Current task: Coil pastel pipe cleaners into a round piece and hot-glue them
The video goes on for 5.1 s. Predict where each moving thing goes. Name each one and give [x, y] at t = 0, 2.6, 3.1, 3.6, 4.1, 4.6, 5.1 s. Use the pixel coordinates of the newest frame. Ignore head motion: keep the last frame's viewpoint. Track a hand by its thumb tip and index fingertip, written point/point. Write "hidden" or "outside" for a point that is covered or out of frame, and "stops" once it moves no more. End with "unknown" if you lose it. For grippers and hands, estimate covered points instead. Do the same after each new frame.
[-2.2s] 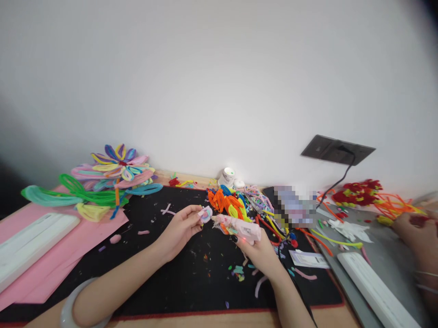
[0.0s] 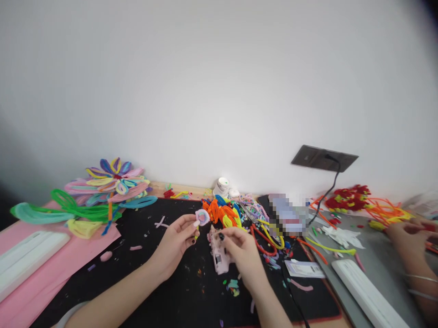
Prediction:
pastel pipe cleaner coil: [202, 217] [233, 225] [235, 225] [231, 224] [220, 219] [208, 208] [212, 220]
right hand: [222, 235]/[221, 236] [235, 228]/[237, 233] [237, 228]/[239, 233] [233, 229]/[236, 233] [226, 230]/[225, 225] [261, 206]/[256, 204] [256, 199]/[251, 196]

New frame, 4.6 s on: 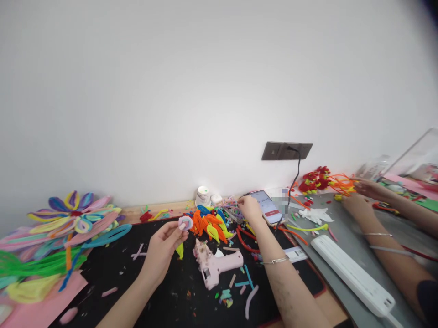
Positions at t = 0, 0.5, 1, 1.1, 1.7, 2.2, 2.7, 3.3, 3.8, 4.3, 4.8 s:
pastel pipe cleaner coil: [185, 223] [192, 234] [196, 242] [198, 243] [199, 245] [199, 246] [200, 245] [198, 246] [199, 247] [199, 249] [196, 244]
short pale pink pipe cleaner: hidden [228, 207] [211, 232] [211, 231] [208, 234] stops
left hand: [185, 225]/[183, 224] [193, 234]/[190, 231] [196, 241]/[193, 237] [196, 242]/[193, 235] [197, 244]/[195, 239] [197, 244]/[195, 239] [197, 245]/[196, 240] [195, 243]/[194, 243] [196, 244]/[194, 238] [196, 247]/[197, 244] [194, 240]/[192, 239]
right hand: [242, 205]/[237, 205] [233, 201]/[229, 199] [211, 233]/[209, 233] [210, 231]/[209, 233] [210, 232]/[207, 236] [210, 232]/[208, 237] [210, 233]/[208, 238] [209, 233]/[206, 236] [209, 233]/[206, 238] [207, 235]/[205, 239] [209, 234]/[206, 233]

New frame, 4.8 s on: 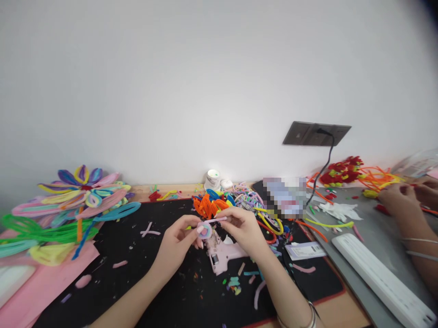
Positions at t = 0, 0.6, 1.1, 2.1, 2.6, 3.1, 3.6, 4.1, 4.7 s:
pastel pipe cleaner coil: [205, 231] [205, 230] [206, 232] [200, 224] [198, 222] [200, 223] [200, 224] [200, 227] [202, 229]
short pale pink pipe cleaner: [216, 220] [212, 221] [211, 223] [209, 221] [207, 226] [207, 227] [207, 226] [204, 223] [207, 222]
left hand: [204, 226]/[201, 224] [204, 227]/[201, 225] [204, 228]/[202, 226] [198, 221]/[194, 218] [197, 220]/[192, 218] [200, 221]/[193, 222] [201, 223]/[197, 215] [203, 228]/[203, 221] [203, 226]/[202, 224]
right hand: [220, 221]/[216, 221] [217, 223]/[215, 229] [216, 223]/[210, 225] [215, 224]/[210, 227] [211, 227]/[205, 229] [211, 227]/[208, 232] [213, 225]/[209, 229] [213, 226]/[210, 229] [215, 224]/[213, 227]

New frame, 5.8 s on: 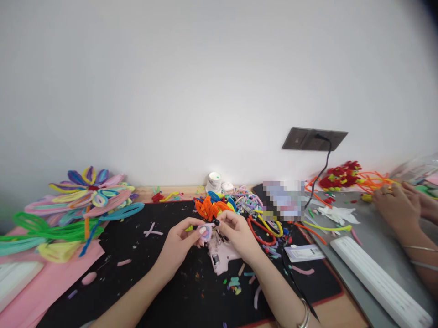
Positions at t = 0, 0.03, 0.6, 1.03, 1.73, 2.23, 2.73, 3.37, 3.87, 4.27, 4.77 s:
pastel pipe cleaner coil: [205, 232] [205, 232] [206, 231] [199, 224] [211, 238] [211, 238] [210, 238] [201, 225] [198, 224] [200, 226] [201, 226]
pink hot glue gun: [220, 255] [220, 255] [220, 255] [220, 255] [220, 255] [220, 255] [220, 255] [220, 253] [237, 220] stops
short pale pink pipe cleaner: [211, 224] [211, 224] [211, 225] [205, 215] [217, 229] [217, 229] [217, 229] [207, 215] stops
left hand: [207, 228]/[205, 227] [207, 228]/[205, 227] [206, 229]/[208, 226] [200, 222]/[198, 215] [209, 236]/[208, 233] [209, 237]/[210, 233] [210, 236]/[212, 233] [202, 223]/[202, 218] [200, 221]/[198, 216] [202, 223]/[201, 219] [203, 224]/[201, 219]
right hand: [215, 223]/[220, 227] [215, 223]/[220, 227] [217, 225]/[220, 229] [230, 253]/[223, 233] [221, 230]/[220, 237] [222, 231]/[224, 239] [222, 232]/[226, 240] [236, 258]/[224, 239] [238, 236]/[226, 223] [231, 235]/[226, 229] [232, 235]/[229, 232]

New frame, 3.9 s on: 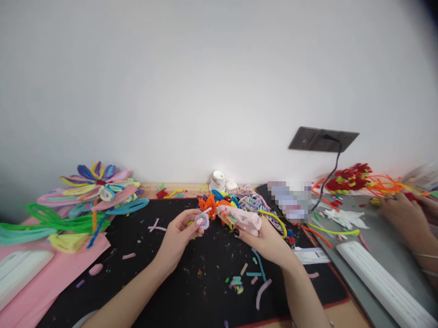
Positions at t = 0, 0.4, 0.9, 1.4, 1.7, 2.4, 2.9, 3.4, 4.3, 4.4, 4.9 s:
pink hot glue gun: [241, 220] [238, 221] [238, 221] [238, 221] [239, 225] [240, 222] [237, 228] [240, 224] [238, 227] [239, 225] [243, 224]
right hand: [242, 235]/[230, 222] [234, 234]/[230, 228] [236, 234]/[233, 231] [236, 234]/[234, 232] [236, 238]/[234, 235] [235, 234]/[233, 231] [236, 242]/[227, 231] [236, 237]/[230, 232] [237, 241]/[230, 235] [237, 240]/[229, 233] [237, 236]/[226, 223]

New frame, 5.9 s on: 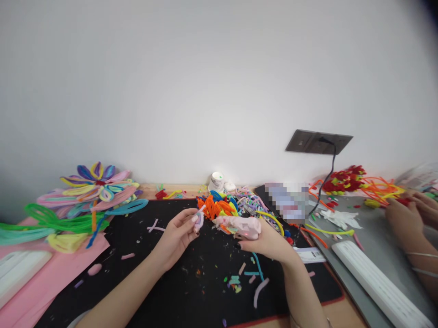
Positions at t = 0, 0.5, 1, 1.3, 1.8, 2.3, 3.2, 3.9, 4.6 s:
pastel pipe cleaner coil: [198, 220] [193, 214] [201, 222] [202, 223] [205, 227] [207, 230] [206, 229] [202, 222] [202, 222]
pink hot glue gun: [241, 227] [224, 258] stops
short pale pink pipe cleaner: [202, 209] [196, 203] [207, 213] [207, 214] [211, 217] hidden hidden hidden hidden
short pastel pipe cleaner: hidden hidden hidden hidden [246, 194] [218, 219] [214, 223] [209, 218] [210, 219]
left hand: [199, 218]/[197, 212] [194, 214]/[191, 208] [202, 220]/[201, 216] [203, 221]/[202, 217] [206, 224]/[206, 221] [209, 228]/[208, 224] [209, 226]/[207, 223] [203, 221]/[202, 217] [204, 221]/[202, 218]
right hand: [239, 241]/[228, 228] [241, 261]/[231, 246] [255, 204]/[247, 200] [246, 198]/[239, 200] [254, 198]/[246, 196] [221, 220]/[214, 223] [221, 223]/[216, 228] [218, 231]/[205, 223] [218, 231]/[207, 227]

